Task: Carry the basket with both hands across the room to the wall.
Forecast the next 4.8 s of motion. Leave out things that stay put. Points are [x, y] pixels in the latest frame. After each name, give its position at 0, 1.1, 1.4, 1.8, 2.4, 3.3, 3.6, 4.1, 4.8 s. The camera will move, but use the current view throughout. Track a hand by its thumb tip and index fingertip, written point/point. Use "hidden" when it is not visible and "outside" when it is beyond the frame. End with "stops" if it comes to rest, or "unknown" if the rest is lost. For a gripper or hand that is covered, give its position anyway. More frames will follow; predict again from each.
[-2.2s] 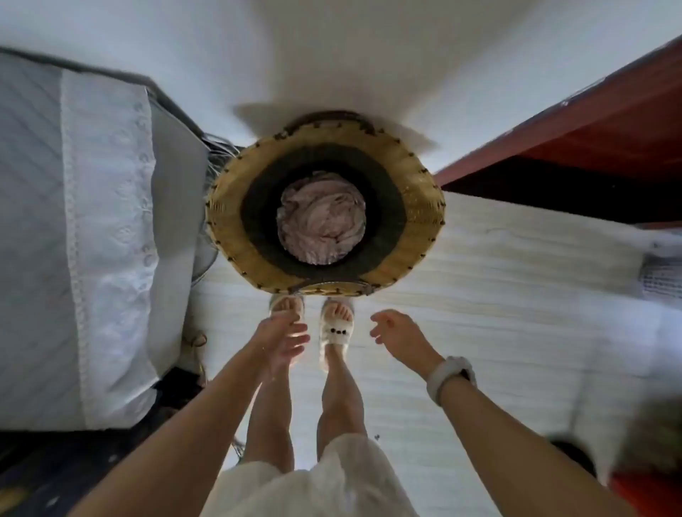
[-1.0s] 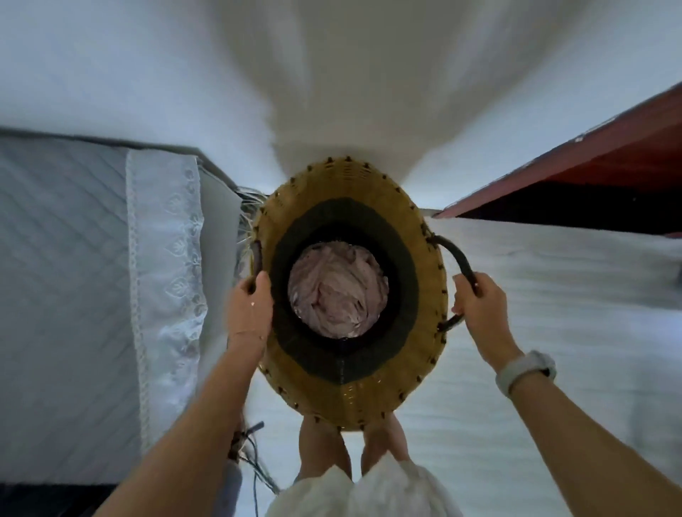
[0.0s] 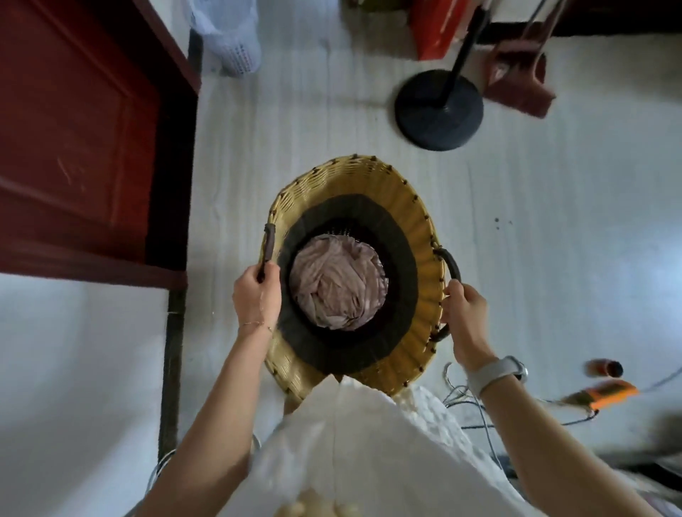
woven bamboo basket with pink cloth inside: [350, 279] outside outside outside outside outside outside outside outside
left hand: [269, 260]/[276, 271] outside outside outside outside outside outside outside outside
right hand: [448, 282]/[436, 294] outside outside outside outside outside outside outside outside

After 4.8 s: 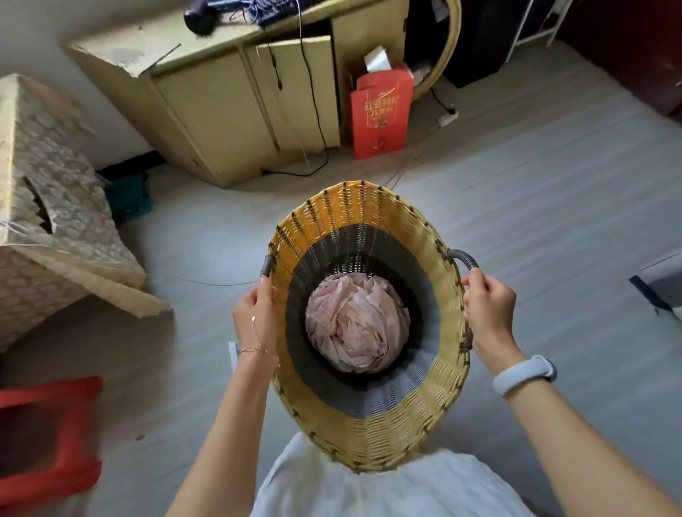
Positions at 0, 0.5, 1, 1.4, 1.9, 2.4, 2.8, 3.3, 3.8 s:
woven bamboo basket with pink cloth inside: [365, 324] [422, 154] [485, 47] outside outside outside outside outside outside
left hand: [262, 273]/[283, 288] [355, 106]/[366, 122] [441, 2]/[447, 7] outside outside outside outside outside outside
right hand: [472, 270]/[462, 289] [508, 124]/[503, 128] [564, 47]/[560, 45] outside outside outside outside outside outside

